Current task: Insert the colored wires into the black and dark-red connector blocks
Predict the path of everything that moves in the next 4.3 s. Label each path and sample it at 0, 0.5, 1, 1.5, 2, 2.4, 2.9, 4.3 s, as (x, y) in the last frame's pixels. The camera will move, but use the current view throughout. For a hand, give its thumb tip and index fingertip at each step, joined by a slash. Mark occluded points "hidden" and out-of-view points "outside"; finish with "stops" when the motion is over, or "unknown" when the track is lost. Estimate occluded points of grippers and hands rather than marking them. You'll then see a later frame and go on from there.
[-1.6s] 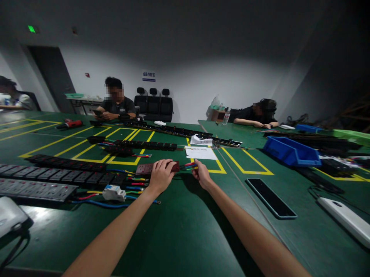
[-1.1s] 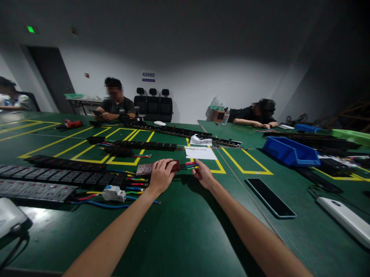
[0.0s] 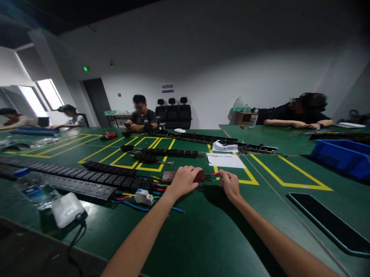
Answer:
dark-red socket block with colored wires: (183, 176) (175, 160) (143, 163) (136, 164) (131, 162) stops
short black socket block with colored wires: (146, 158) (146, 158) (146, 158) (146, 158) (152, 155) (153, 157) (188, 164) (186, 168)
left hand: (198, 183)/(202, 170) (182, 169)/(190, 160) (149, 169)/(156, 162) (151, 169)/(151, 164) (151, 160)/(155, 153) (152, 161)/(157, 156) (187, 173)/(190, 165) (193, 179)/(192, 167)
right hand: (221, 168)/(216, 174) (243, 169)/(234, 171) (219, 170)/(217, 178) (216, 171)/(216, 180) (215, 172)/(216, 181) (214, 172)/(215, 180) (218, 170)/(216, 174) (219, 176)/(219, 175)

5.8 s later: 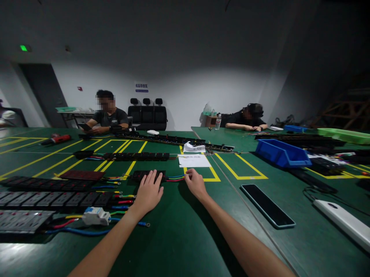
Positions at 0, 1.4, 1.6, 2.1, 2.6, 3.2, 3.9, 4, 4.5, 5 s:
left hand: (162, 186)/(162, 173) (152, 185)/(158, 171) (153, 185)/(158, 172) (153, 186)/(158, 172) (153, 186)/(158, 174) (155, 185)/(163, 172) stops

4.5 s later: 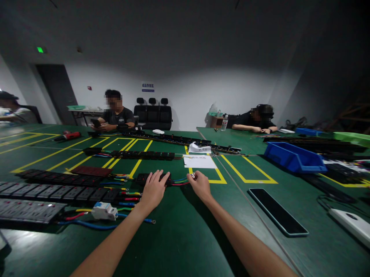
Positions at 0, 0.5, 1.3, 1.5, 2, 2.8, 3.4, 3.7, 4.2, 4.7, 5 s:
right hand: (189, 174)/(193, 181) (190, 173)/(193, 175) (191, 176)/(198, 170) (189, 175)/(194, 168) (190, 174)/(190, 170) (188, 178)/(186, 170) (184, 181)/(180, 169) (183, 183)/(178, 170) (187, 178)/(182, 169) (188, 176)/(185, 169) (189, 175)/(187, 172)

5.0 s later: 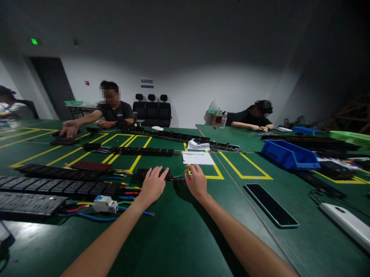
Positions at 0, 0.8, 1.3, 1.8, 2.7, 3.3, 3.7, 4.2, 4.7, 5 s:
right hand: (187, 170)/(185, 168) (191, 169)/(188, 167) (189, 173)/(186, 174) (188, 175)/(186, 173) (186, 175)/(185, 178) (193, 168)/(193, 165) (192, 164)/(191, 168) (191, 164)/(191, 167) (195, 163)/(196, 167) (198, 164)/(198, 169)

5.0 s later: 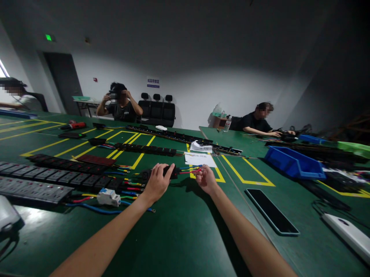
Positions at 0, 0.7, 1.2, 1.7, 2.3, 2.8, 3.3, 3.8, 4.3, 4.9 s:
right hand: (200, 165)/(200, 170) (196, 164)/(201, 172) (197, 162)/(195, 168) (192, 165)/(191, 170) (189, 171)/(188, 173) (193, 165)/(194, 168) (194, 165)/(196, 169) (195, 165)/(197, 170) (193, 165)/(197, 171) (196, 166)/(194, 170)

